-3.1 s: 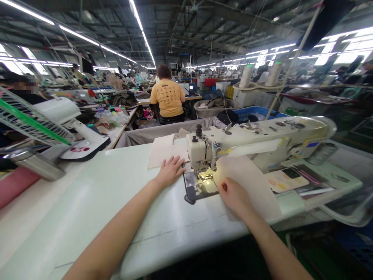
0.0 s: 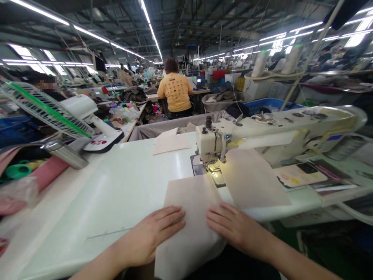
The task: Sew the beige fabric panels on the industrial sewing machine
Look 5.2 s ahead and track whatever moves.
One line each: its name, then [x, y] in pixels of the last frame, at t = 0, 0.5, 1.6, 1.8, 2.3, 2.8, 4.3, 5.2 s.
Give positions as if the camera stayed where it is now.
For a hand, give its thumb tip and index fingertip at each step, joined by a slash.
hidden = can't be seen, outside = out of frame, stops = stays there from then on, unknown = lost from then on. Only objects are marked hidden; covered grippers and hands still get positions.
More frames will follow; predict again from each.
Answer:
beige fabric panel: [191, 219] [193, 192] [193, 197] [194, 197] [194, 197] [188, 194] [187, 178] [181, 161]
left hand: [171, 244]/[189, 226] [177, 190]/[177, 194] [174, 191]/[174, 199] [174, 191]/[173, 200] [174, 193]/[173, 200] [207, 195]/[208, 180] [206, 201]/[215, 195] [201, 173]/[206, 168]
right hand: [225, 233]/[204, 228] [214, 187]/[219, 173] [215, 190]/[209, 190] [214, 190]/[209, 190] [215, 191]/[209, 191] [214, 190]/[206, 187] [216, 194]/[210, 194] [212, 188]/[207, 185]

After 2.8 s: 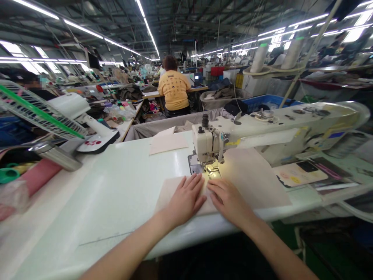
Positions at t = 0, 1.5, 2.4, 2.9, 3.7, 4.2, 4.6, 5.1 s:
beige fabric panel: [185, 196] [184, 179] [178, 162] [170, 168] [187, 191] [185, 191] [186, 187] [187, 185]
left hand: [205, 197]/[206, 180] [204, 203]/[213, 196] [199, 173]/[204, 169] [184, 180]/[191, 173] [179, 199]/[189, 186] [202, 196]/[206, 179] [203, 192]/[207, 176] [202, 192]/[206, 178]
right hand: [212, 192]/[204, 188] [214, 196]/[209, 196] [210, 189]/[205, 186] [210, 192]/[205, 190] [198, 199]/[191, 190] [210, 194]/[205, 187] [210, 189]/[205, 183] [211, 190]/[206, 188]

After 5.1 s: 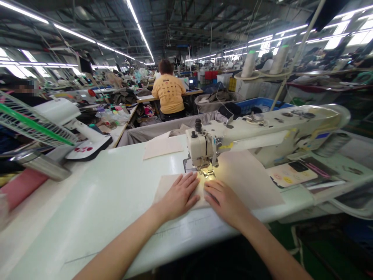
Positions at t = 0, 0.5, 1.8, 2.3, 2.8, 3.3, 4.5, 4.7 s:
beige fabric panel: [182, 192] [179, 182] [172, 165] [163, 157] [161, 146] stops
beige fabric panel: [247, 180] [247, 180] [248, 179] [248, 179] [238, 183] [251, 222] [198, 241] [193, 242]
left hand: [198, 198]/[202, 183] [197, 202]/[205, 193] [193, 179]/[193, 167] [188, 184]/[190, 176] [178, 162]/[175, 164] [223, 196]/[235, 179] [162, 254]/[182, 239] [163, 254]/[185, 240]
right hand: [206, 195]/[202, 193] [207, 197]/[203, 194] [216, 175]/[217, 176] [216, 174]/[217, 178] [235, 163]/[237, 171] [229, 190]/[231, 196] [224, 206]/[218, 181] [229, 269]/[205, 244]

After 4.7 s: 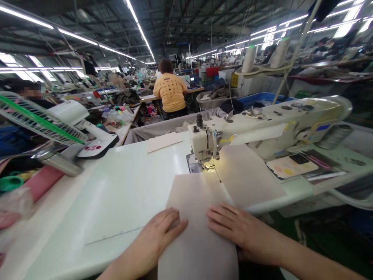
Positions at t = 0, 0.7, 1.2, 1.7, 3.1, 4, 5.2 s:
beige fabric panel: [197, 226] [192, 195] [193, 195] [190, 195] [182, 185] [178, 162] [174, 169]
left hand: [170, 237]/[189, 226] [174, 188]/[172, 193] [175, 188]/[172, 194] [180, 188]/[181, 175] [200, 200]/[211, 193] [195, 172]/[201, 167] [158, 160]/[154, 147]
right hand: [231, 251]/[207, 228] [211, 188]/[208, 190] [212, 187]/[209, 189] [211, 193]/[209, 193] [213, 200]/[207, 192] [207, 178]/[204, 179] [210, 185]/[207, 183]

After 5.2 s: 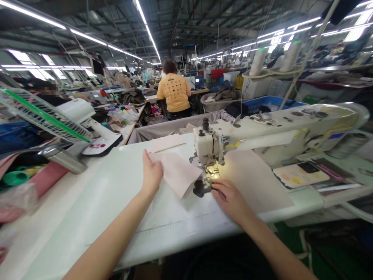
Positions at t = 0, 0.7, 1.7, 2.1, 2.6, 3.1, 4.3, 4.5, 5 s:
beige fabric panel: [177, 172] [189, 193] [187, 188] [185, 179] [181, 165] [178, 164] [167, 155] stops
beige fabric panel: [255, 180] [255, 180] [255, 180] [255, 180] [255, 180] [255, 178] [204, 228] [204, 199] [201, 197]
left hand: [161, 162]/[158, 148] [196, 196]/[199, 183] [203, 199]/[211, 188] [203, 198]/[211, 190] [199, 177]/[205, 171] [200, 179]/[204, 169] [184, 243]/[201, 229] [184, 207]/[191, 207] [183, 192]/[180, 197]
right hand: [214, 190]/[210, 188] [209, 198]/[205, 193] [212, 203]/[209, 195] [212, 195]/[208, 192] [216, 182]/[215, 181] [225, 178]/[228, 184] [243, 237]/[219, 228] [226, 210]/[219, 206] [221, 197]/[216, 196]

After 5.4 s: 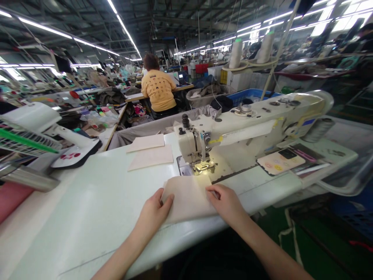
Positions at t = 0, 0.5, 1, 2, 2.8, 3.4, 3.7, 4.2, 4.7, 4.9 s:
beige fabric panel: [189, 199] [189, 199] [178, 193] [172, 192] [166, 171] [160, 174] [156, 175] [179, 189] [177, 198] [178, 199]
left hand: [171, 195]/[170, 200] [168, 197]/[168, 191] [194, 194]/[195, 177] [195, 207]/[204, 198] [186, 176]/[193, 172] [182, 175]/[184, 165] [169, 175]/[174, 173] [166, 198]/[176, 184] [177, 207]/[180, 191] [177, 205]/[178, 185]
right hand: [210, 193]/[205, 193] [209, 198]/[206, 196] [200, 188]/[194, 183] [207, 201]/[202, 198] [199, 179]/[197, 177] [204, 191]/[201, 186] [204, 193]/[201, 189] [214, 181]/[209, 180] [199, 195]/[200, 184] [200, 194]/[199, 185]

